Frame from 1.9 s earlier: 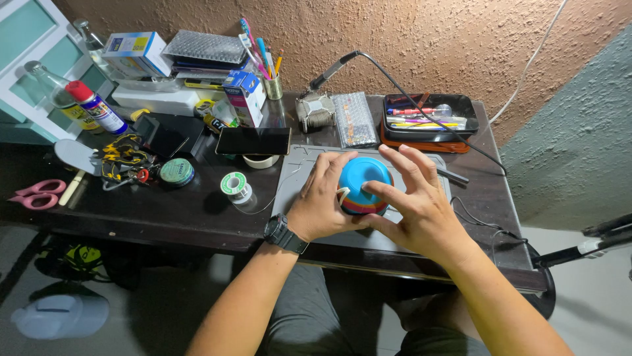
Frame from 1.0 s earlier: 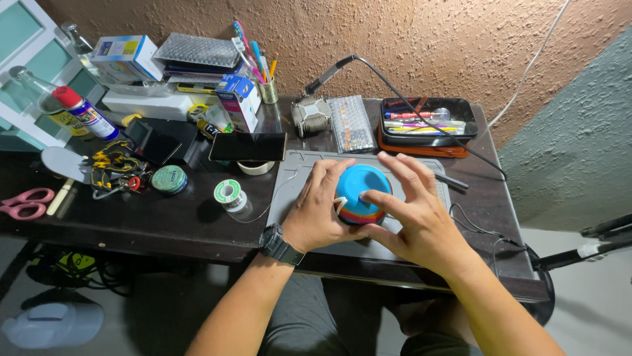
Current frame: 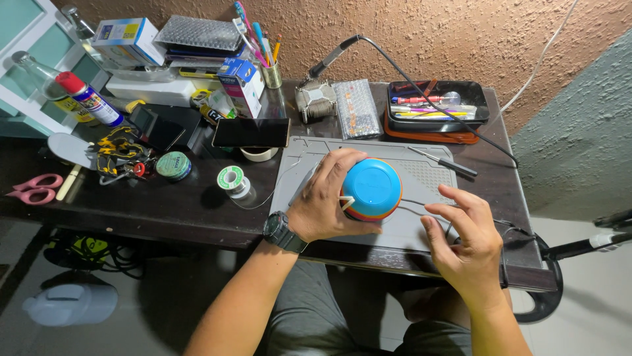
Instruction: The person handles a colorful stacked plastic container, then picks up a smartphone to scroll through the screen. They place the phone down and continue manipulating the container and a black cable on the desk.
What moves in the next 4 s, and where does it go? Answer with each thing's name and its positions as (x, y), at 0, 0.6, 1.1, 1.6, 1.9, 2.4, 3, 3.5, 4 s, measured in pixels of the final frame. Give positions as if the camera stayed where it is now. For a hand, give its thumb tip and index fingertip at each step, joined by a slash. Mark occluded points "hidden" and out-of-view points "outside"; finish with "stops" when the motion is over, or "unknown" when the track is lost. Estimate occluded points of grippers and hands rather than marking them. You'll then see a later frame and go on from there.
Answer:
left hand: (380, 232)/(365, 156) (381, 232)/(364, 155) (381, 231)/(364, 155) (382, 231)/(364, 155) (382, 231)/(364, 155) (381, 231)/(363, 155) (381, 223)/(357, 148) (379, 220)/(355, 146) (379, 218)/(354, 144)

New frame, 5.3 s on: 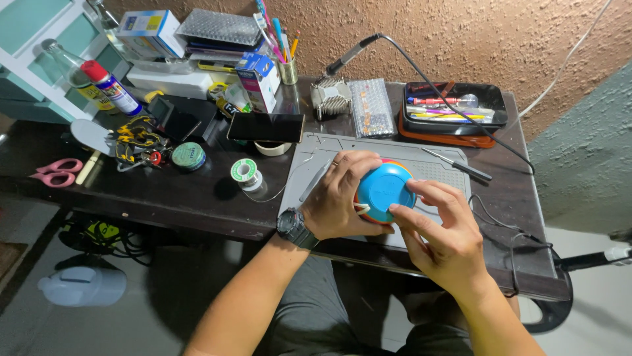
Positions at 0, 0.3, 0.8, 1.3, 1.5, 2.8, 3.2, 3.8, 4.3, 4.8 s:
left hand: (391, 226)/(384, 161) (394, 221)/(384, 162) (394, 219)/(385, 163) (394, 219)/(383, 162) (395, 220)/(384, 162) (395, 221)/(383, 158) (396, 220)/(382, 157) (396, 224)/(380, 156) (394, 221)/(371, 150) (391, 223)/(370, 139)
right hand: (402, 213)/(390, 210) (398, 215)/(394, 213) (399, 217)/(394, 214) (399, 215)/(394, 213) (399, 215)/(394, 213) (395, 214)/(394, 207) (396, 213)/(394, 206) (397, 213)/(395, 201) (430, 205)/(430, 184) (447, 216)/(449, 195)

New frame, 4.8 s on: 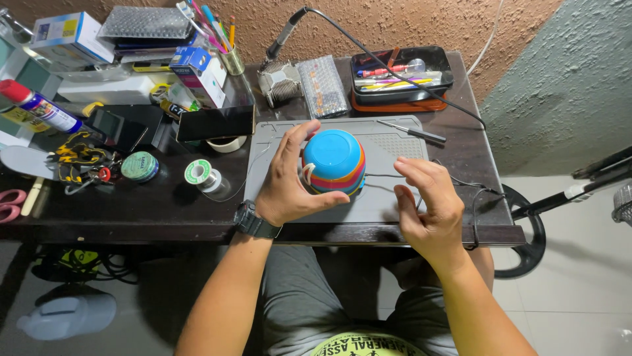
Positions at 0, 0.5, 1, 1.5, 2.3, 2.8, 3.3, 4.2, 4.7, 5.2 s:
thin black cable: (472, 186) (472, 186) (464, 184) (528, 177) (400, 174) (384, 190) (407, 183) stops
left hand: (347, 201)/(314, 119) (346, 203)/(315, 120) (346, 187)/(318, 112) (453, 201)/(460, 153) (359, 191)/(377, 189) (353, 218)/(347, 220) (269, 204)/(273, 211) (235, 141)/(232, 95) (236, 137)/(224, 98) (212, 105)/(215, 113)
right hand: (400, 184)/(397, 164) (466, 196)/(447, 182) (500, 216)/(487, 210) (529, 178)/(529, 164) (431, 194)/(423, 184) (413, 203)/(422, 200) (316, 178)/(317, 163) (283, 172)/(286, 168) (291, 157)/(289, 151) (256, 163)/(243, 122)

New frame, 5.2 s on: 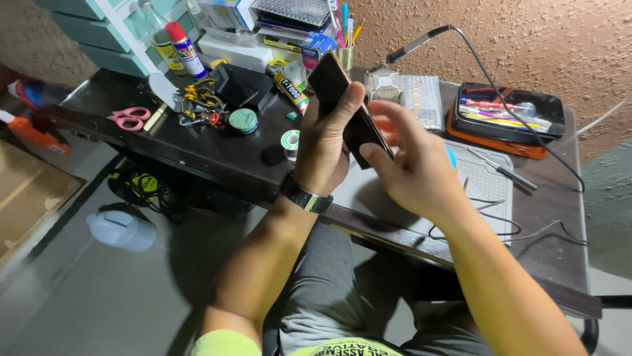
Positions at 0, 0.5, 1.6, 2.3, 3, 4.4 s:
black smartphone: (349, 111) (301, 146) (288, 141) (297, 147) (298, 147) (324, 173)
left hand: (356, 87)/(348, 95) (281, 121)/(294, 99) (260, 141)/(278, 118) (265, 135)/(290, 118) (264, 132)/(290, 114) (297, 160)/(310, 141)
right hand: (367, 149)/(370, 110) (309, 168)/(310, 141) (312, 148)/(307, 134) (321, 177)/(318, 139) (317, 177)/(322, 139) (343, 173)/(338, 131)

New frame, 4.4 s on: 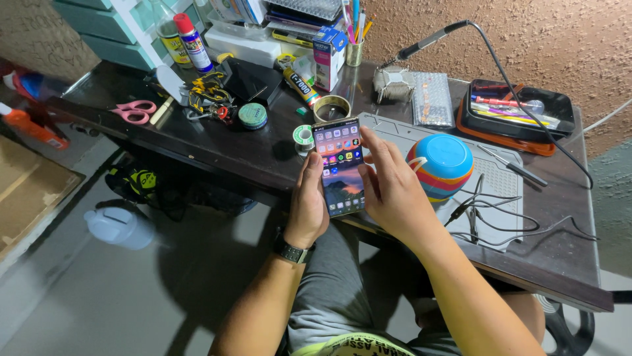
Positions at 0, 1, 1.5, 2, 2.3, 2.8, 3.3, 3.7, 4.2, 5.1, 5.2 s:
black smartphone: (341, 168) (329, 155) (318, 150) (335, 154) (338, 156) (339, 146) stops
left hand: (315, 154)/(327, 135) (300, 129)/(316, 117) (311, 123)/(327, 131) (329, 136)/(331, 144) (328, 139)/(330, 135) (323, 126)/(338, 116) (313, 133)/(329, 121) stops
right hand: (364, 167)/(362, 125) (367, 177)/(363, 137) (364, 180)/(355, 142) (368, 181)/(360, 141) (371, 181)/(361, 141) (359, 181)/(365, 141) (346, 197)/(363, 152) (348, 199)/(362, 155) (351, 197)/(363, 160) (352, 198)/(360, 169) (352, 197)/(362, 165)

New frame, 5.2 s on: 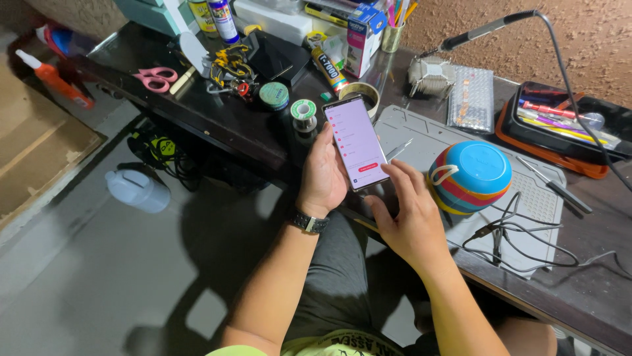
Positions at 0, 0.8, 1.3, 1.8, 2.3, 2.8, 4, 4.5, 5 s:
colorful striped round container with blue top: (470, 177) (470, 177) (470, 177) (463, 177) (497, 175) (543, 181) (482, 170) (470, 178) (471, 177)
black smartphone: (357, 143) (364, 141) (365, 146) (376, 157) (371, 148) (372, 157) (374, 164) stops
left hand: (331, 122)/(350, 110) (331, 119)/(358, 113) (333, 124)/(372, 120) (354, 117)/(395, 130) (359, 110)/(374, 108) (352, 121)/(384, 126) (361, 132)/(390, 140) (362, 133)/(395, 141) (364, 133)/(397, 141)
right hand: (368, 197)/(384, 165) (367, 197)/(390, 156) (470, 196)/(514, 149) (448, 215)/(478, 133) (479, 208)/(515, 130) (585, 183)/(558, 134) (451, 187)/(514, 134) (451, 212)/(485, 163) (460, 214)/(480, 192)

